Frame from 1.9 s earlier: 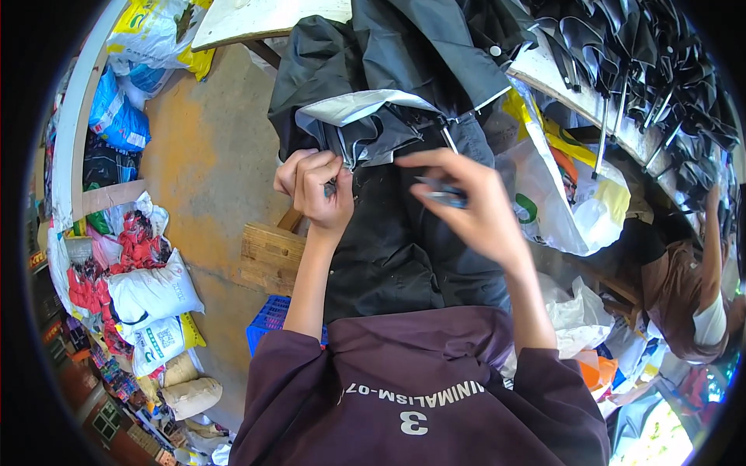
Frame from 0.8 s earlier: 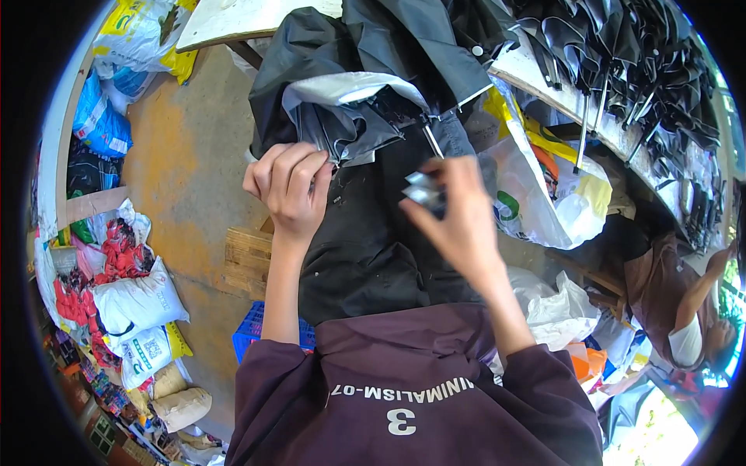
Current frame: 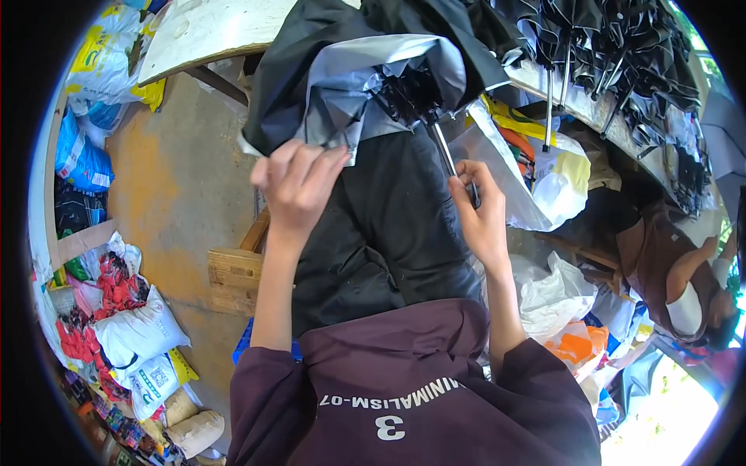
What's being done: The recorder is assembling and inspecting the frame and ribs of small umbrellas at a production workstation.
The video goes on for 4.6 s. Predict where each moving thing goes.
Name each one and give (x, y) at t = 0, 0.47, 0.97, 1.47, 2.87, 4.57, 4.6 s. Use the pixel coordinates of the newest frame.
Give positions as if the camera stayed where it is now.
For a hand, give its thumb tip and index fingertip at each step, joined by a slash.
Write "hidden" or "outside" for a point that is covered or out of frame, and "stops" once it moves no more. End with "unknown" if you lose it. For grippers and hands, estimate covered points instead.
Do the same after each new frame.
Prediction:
black umbrella with silver lining: (373, 68) (362, 82) (365, 84) hidden (369, 31) (372, 68) (369, 69)
small metal thread snips: (471, 192) (419, 184) (363, 172) (363, 171) (498, 186) (432, 186) (430, 187)
right hand: (447, 191)/(455, 173) (421, 191)/(429, 163) (359, 182)/(362, 172) (362, 182)/(366, 173) (484, 181)/(477, 176) (417, 188)/(429, 171) (417, 188)/(429, 171)

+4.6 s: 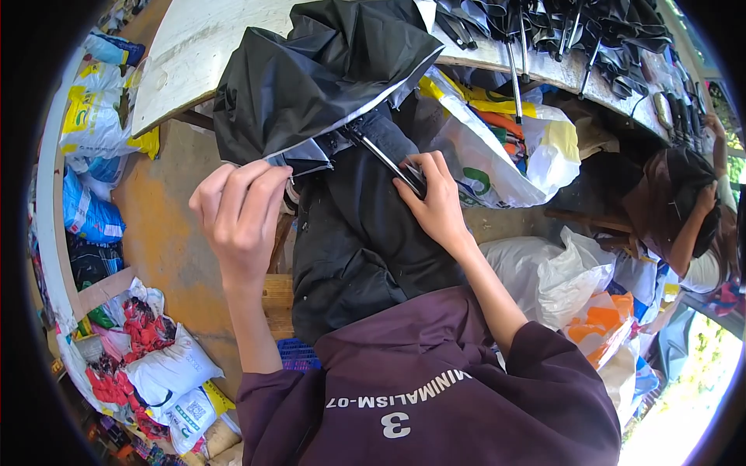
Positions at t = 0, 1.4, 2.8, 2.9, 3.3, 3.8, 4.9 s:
black umbrella with silver lining: (326, 84) (295, 99) (333, 99) (325, 102) stops
small metal thread snips: (413, 181) (318, 176) (412, 168) (395, 176) (341, 170) (332, 168) (311, 180)
left hand: (282, 181)/(284, 173) (282, 184)/(278, 188) (299, 174)/(296, 181) (297, 177)/(294, 183) (297, 177)/(295, 183) (301, 182)/(300, 178) (295, 189)/(292, 184)
right hand: (400, 184)/(408, 166) (316, 196)/(316, 173) (409, 179)/(407, 152) (400, 180)/(395, 149) (325, 176)/(327, 169) (329, 178)/(331, 165) (326, 190)/(326, 170)

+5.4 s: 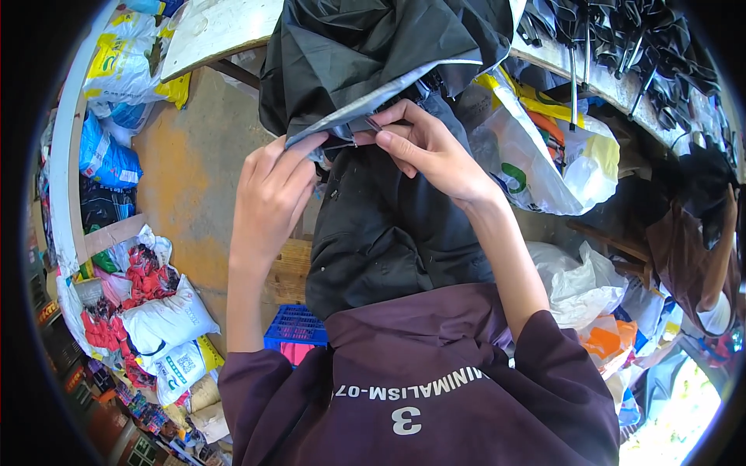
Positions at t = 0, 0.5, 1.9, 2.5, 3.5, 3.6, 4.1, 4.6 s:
small metal thread snips: (371, 128) (367, 132) (469, 173) (398, 147) (393, 140) (403, 136) (397, 138) (505, 165)
left hand: (317, 176)/(312, 170) (336, 156)/(336, 136) (355, 136)/(356, 133) (351, 139)/(351, 143) (353, 139)/(351, 140) (352, 138)/(350, 140) (348, 138)/(348, 141) (357, 142)/(363, 135)
right hand: (381, 134)/(373, 128) (378, 139)/(372, 134) (449, 172)/(457, 158) (400, 159)/(405, 138) (394, 149)/(399, 140) (401, 147)/(405, 139) (403, 149)/(410, 142) (492, 172)/(502, 157)

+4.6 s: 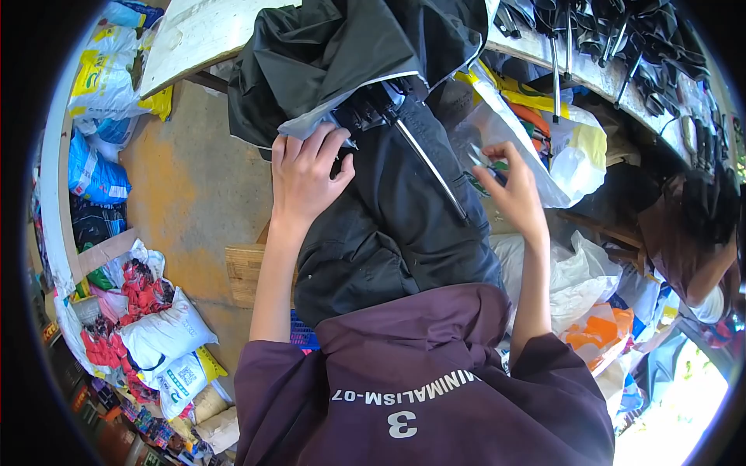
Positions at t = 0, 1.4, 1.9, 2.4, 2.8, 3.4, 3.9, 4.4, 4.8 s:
small metal thread snips: (487, 163) (362, 162) (355, 156) (354, 157) (365, 154) (451, 182) (434, 201) hidden hidden
left hand: (334, 149)/(339, 141) (334, 157)/(333, 148) (334, 157)/(334, 149) (334, 157)/(333, 150) (333, 163)/(331, 156) (306, 186)/(303, 184) (277, 238)/(258, 221) (290, 240)/(288, 242) (290, 239)/(289, 242)
right hand: (474, 171)/(484, 155) (380, 176)/(381, 151) (371, 169)/(372, 154) (373, 168)/(373, 153) (383, 166)/(384, 147) (436, 193)/(447, 167) (430, 206)/(434, 183) (506, 24)/(508, 3) outside

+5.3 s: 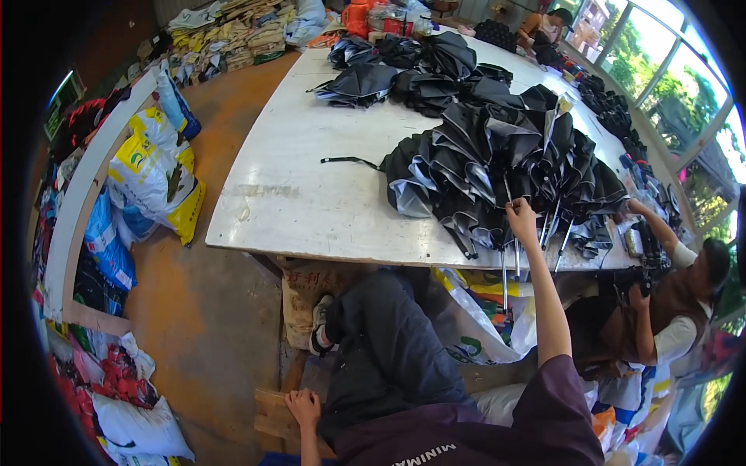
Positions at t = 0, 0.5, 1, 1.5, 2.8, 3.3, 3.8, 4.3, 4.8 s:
black umbrella with silver lining: (359, 84) (359, 84) (357, 85) (352, 108) (338, 213) (331, 206) (367, 250) (383, 269) (385, 266)
left hand: (312, 394)/(310, 396) (311, 391)/(308, 392) (319, 407)/(311, 402) (319, 408)/(310, 403) (316, 254)/(321, 255) (335, 235)/(345, 240) (360, 289)/(358, 297) (388, 317)/(382, 321) (380, 313)/(375, 321)
right hand: (509, 206)/(513, 208) (403, 143)/(409, 136) (364, 118)/(368, 113) (344, 149)/(345, 149) (361, 271)/(366, 272) (383, 278)/(389, 277) (391, 295)/(386, 294) (393, 304)/(387, 322) (384, 299)/(383, 320)

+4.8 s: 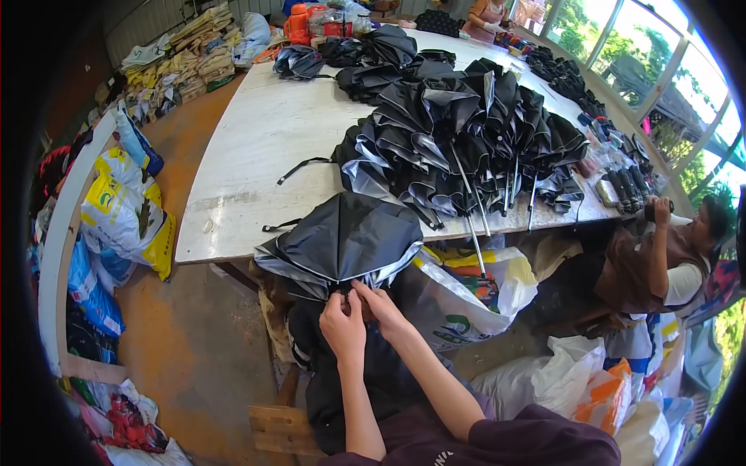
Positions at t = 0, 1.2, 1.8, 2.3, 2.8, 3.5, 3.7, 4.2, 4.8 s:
small metal thread snips: hidden hidden hidden hidden hidden (400, 254) (399, 268) (377, 302) (363, 319)
black umbrella with silver lining: (343, 242) (345, 234) (346, 228) (340, 230) (340, 229) (363, 165) (321, 213) (326, 259) (330, 259)
left hand: (352, 297)/(348, 308) (350, 303)/(342, 315) (351, 317)/(340, 331) (364, 345)/(346, 361) (369, 341)/(351, 362) (348, 327)/(346, 332) (338, 321)/(338, 324) (341, 305)/(348, 294) (319, 310)/(316, 305)
right hand: (354, 283)/(357, 305) (346, 274)/(341, 294) (344, 261)/(331, 277) (345, 255)/(331, 270) (346, 264)/(331, 272) (386, 268)/(381, 267) (388, 275)/(386, 258) (370, 308)/(370, 288) (351, 316)/(349, 299)

